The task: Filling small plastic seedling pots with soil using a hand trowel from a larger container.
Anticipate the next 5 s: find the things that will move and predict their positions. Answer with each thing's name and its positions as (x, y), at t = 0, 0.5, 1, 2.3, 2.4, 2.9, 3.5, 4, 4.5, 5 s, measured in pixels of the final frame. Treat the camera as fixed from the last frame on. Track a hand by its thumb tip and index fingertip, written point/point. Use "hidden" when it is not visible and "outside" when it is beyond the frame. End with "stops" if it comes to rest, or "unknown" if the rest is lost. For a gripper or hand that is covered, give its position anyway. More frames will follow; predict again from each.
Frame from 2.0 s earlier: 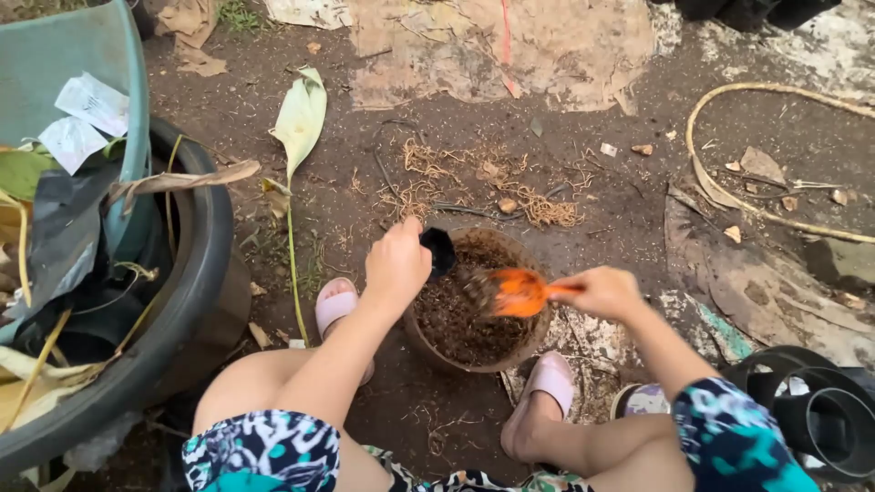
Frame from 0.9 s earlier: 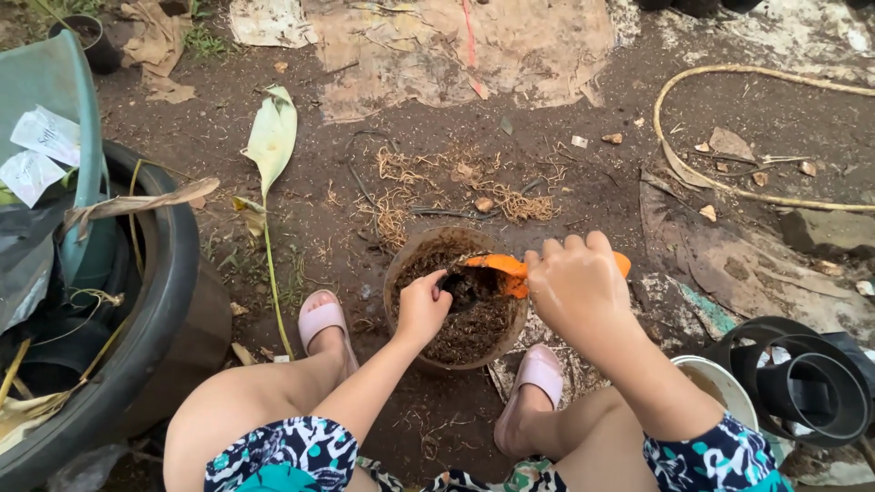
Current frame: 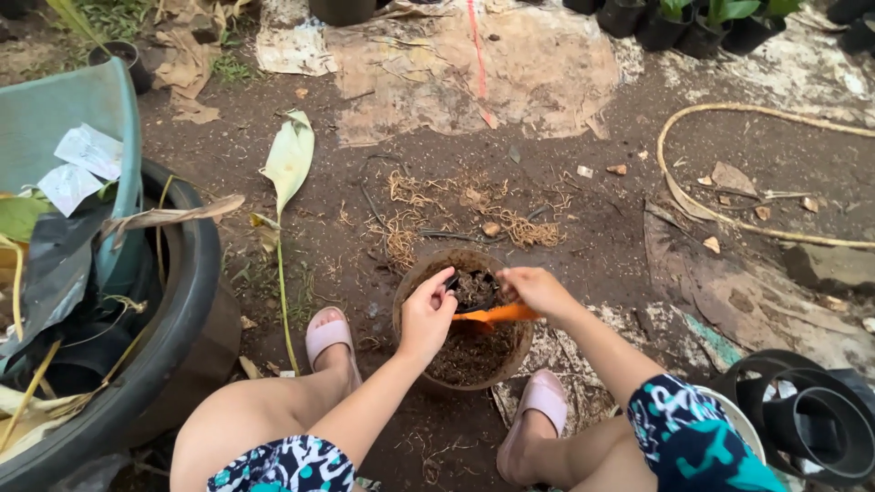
small black plastic seedling pot: (474, 288) (475, 287) (462, 287) (465, 287) (466, 290) (464, 295) (466, 296) (457, 299) (463, 306) (471, 310)
left hand: (451, 298)/(452, 273) (454, 296)/(450, 264) (431, 265)/(460, 266) (412, 272)/(463, 259) (413, 272)/(465, 261) (415, 279)/(454, 267) (436, 285)/(456, 269) (423, 284)/(449, 266) (428, 284)/(458, 274) (435, 293)/(460, 279)
right hand: (504, 273)/(499, 281) (499, 278)/(493, 275) (494, 275)/(490, 266) (466, 315)/(458, 303) (468, 316)/(456, 304) (470, 325)/(467, 297) (485, 325)/(471, 289) (493, 329)/(475, 295) (484, 327)/(483, 317) (497, 337)/(484, 308)

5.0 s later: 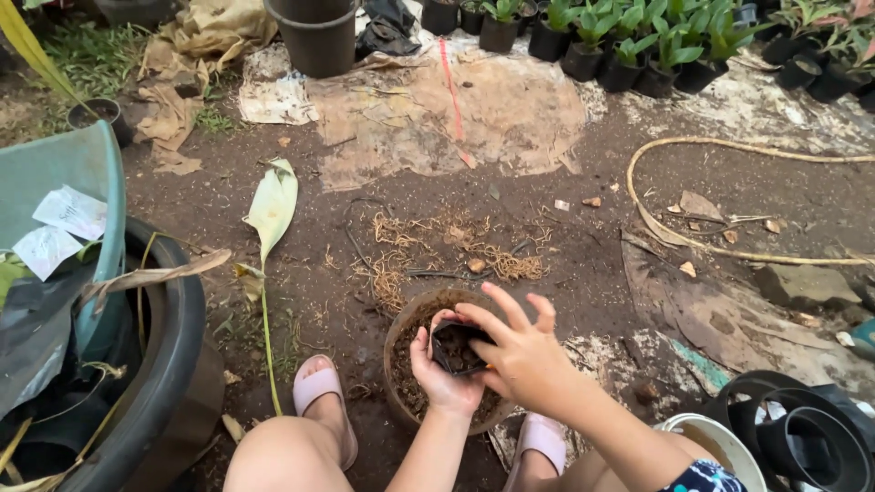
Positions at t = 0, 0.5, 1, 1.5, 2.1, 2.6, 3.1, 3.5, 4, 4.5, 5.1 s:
small black plastic seedling pot: (458, 347) (453, 346) (463, 355) (390, 343) (376, 346) (378, 349) (383, 346) (395, 348) (435, 349) (454, 349) (480, 378)
orange hand trowel: (486, 361) (486, 361) (486, 361) (486, 361) (485, 354) (465, 363) (467, 369) (526, 307) (523, 301) (538, 313) (563, 332)
left hand: (422, 332)/(445, 316) (421, 329)/(442, 317) (419, 334)/(451, 327) (360, 329)/(368, 309) (349, 338)/(355, 319) (353, 338)/(358, 321) (356, 337)/(361, 318) (369, 335)/(374, 317) (408, 333)/(422, 316) (423, 330)/(440, 310) (458, 355)/(474, 329)
right hand: (486, 373)/(471, 345) (479, 388)/(465, 342) (481, 404)/(462, 360) (463, 340)/(465, 315) (498, 360)/(492, 348) (469, 381)/(477, 361) (468, 372)/(485, 372) (539, 308)/(543, 314) (533, 303)/(535, 296) (487, 343)/(480, 341) (502, 391)/(496, 386)

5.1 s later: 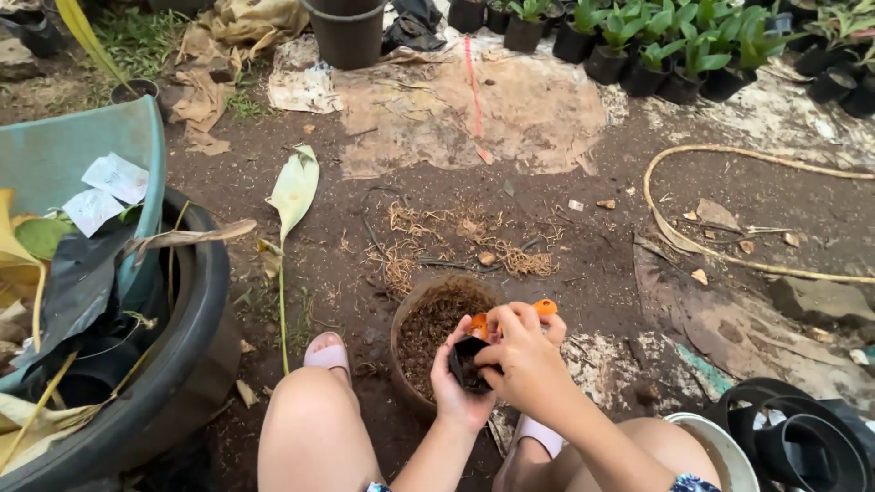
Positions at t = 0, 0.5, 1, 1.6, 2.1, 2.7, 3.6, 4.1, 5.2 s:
small black plastic seedling pot: (469, 364) (476, 359) (483, 354) (477, 354) (465, 346) (457, 345) (466, 336) stops
left hand: (450, 343)/(467, 319) (457, 343)/(470, 319) (458, 337)/(471, 312) (458, 339)/(468, 312) (435, 331)/(460, 320) (428, 329)/(448, 315) (446, 324)/(473, 309) (431, 332)/(455, 305) (432, 331)/(461, 301)
right hand: (487, 374)/(481, 369) (484, 350)/(489, 344) (507, 375)/(479, 372) (502, 364)/(494, 363) (489, 381)/(483, 386) (476, 378)/(476, 376) (507, 353)/(480, 340) (478, 373)/(473, 344) (486, 379)/(460, 333)

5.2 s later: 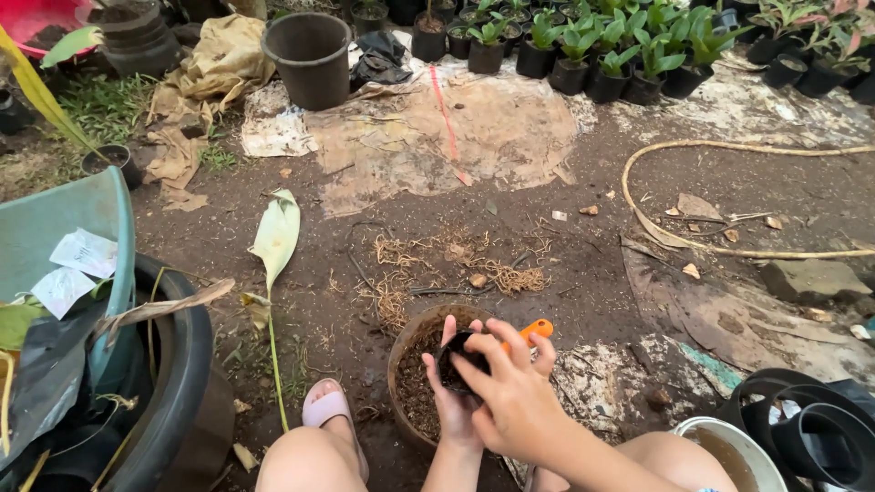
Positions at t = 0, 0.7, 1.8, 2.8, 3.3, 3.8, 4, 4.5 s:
small black plastic seedling pot: (462, 365) (460, 362) (467, 381) (473, 377) (481, 383) (491, 368) (492, 363) (485, 358)
left hand: (426, 357)/(454, 322) (430, 365)/(443, 321) (436, 364)/(452, 358) (429, 361)/(462, 352) (436, 355)/(466, 362) (463, 358)/(487, 332) (460, 363)/(480, 330) (453, 357)/(468, 329)
right hand: (485, 407)/(454, 361) (486, 385)/(474, 355) (491, 374)/(490, 356) (476, 394)/(474, 345) (483, 377)/(476, 342) (513, 347)/(503, 344) (517, 344)/(498, 335) (513, 356)/(487, 325)

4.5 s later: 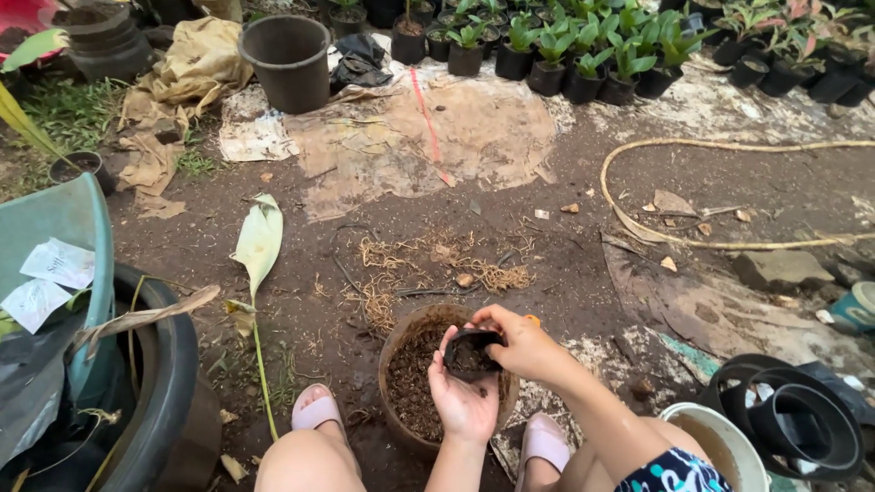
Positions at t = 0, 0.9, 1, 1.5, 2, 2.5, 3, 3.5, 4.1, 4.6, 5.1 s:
left hand: (440, 355)/(454, 327) (447, 363)/(460, 338) (447, 364)/(458, 337) (427, 354)/(436, 322) (411, 360)/(446, 325) (439, 354)/(468, 329) (440, 349)/(460, 326) (441, 352)/(460, 328) (444, 351)/(464, 325) (442, 354)/(449, 329) (452, 362)/(458, 325)
right hand: (499, 351)/(473, 322) (479, 351)/(463, 316) (476, 351)/(462, 314) (502, 344)/(487, 336) (474, 348)/(465, 326) (485, 349)/(474, 328) (494, 370)/(470, 330) (488, 371)/(471, 328) (485, 353)/(472, 317) (495, 349)/(489, 333) (495, 339)/(483, 334)

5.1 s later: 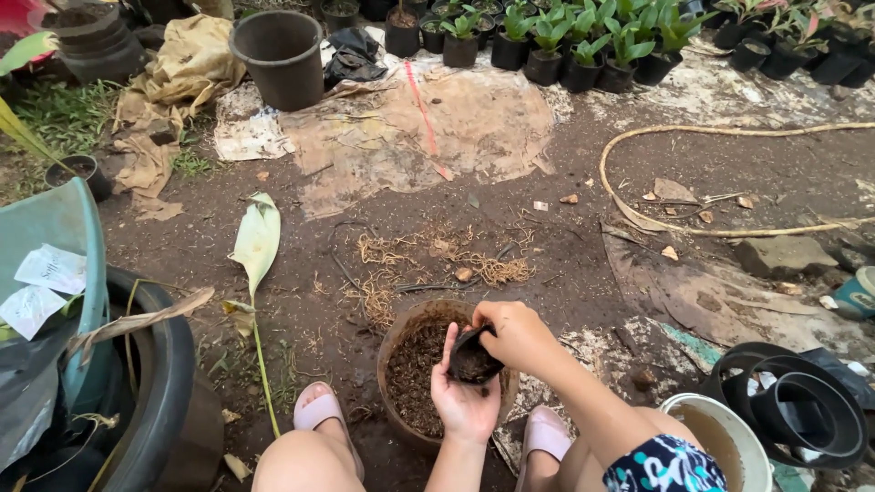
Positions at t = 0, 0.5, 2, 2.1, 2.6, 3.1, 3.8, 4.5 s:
small black plastic seedling pot: (473, 357) (473, 359) (465, 364) (460, 360) (450, 342) (462, 353) (456, 353) (445, 345)
left hand: (449, 360)/(455, 323) (450, 359)/(457, 324) (442, 356)/(446, 327) (434, 352)/(436, 327) (406, 359)/(425, 317) (417, 359)/(436, 325) (420, 359)/(430, 326) (408, 354)/(419, 322)
right hand: (491, 336)/(480, 332) (476, 346)/(475, 332) (480, 355)/(469, 317) (479, 350)/(470, 322) (472, 394)/(470, 384) (501, 358)/(466, 355) (510, 352)/(470, 345) (482, 322)/(473, 316)

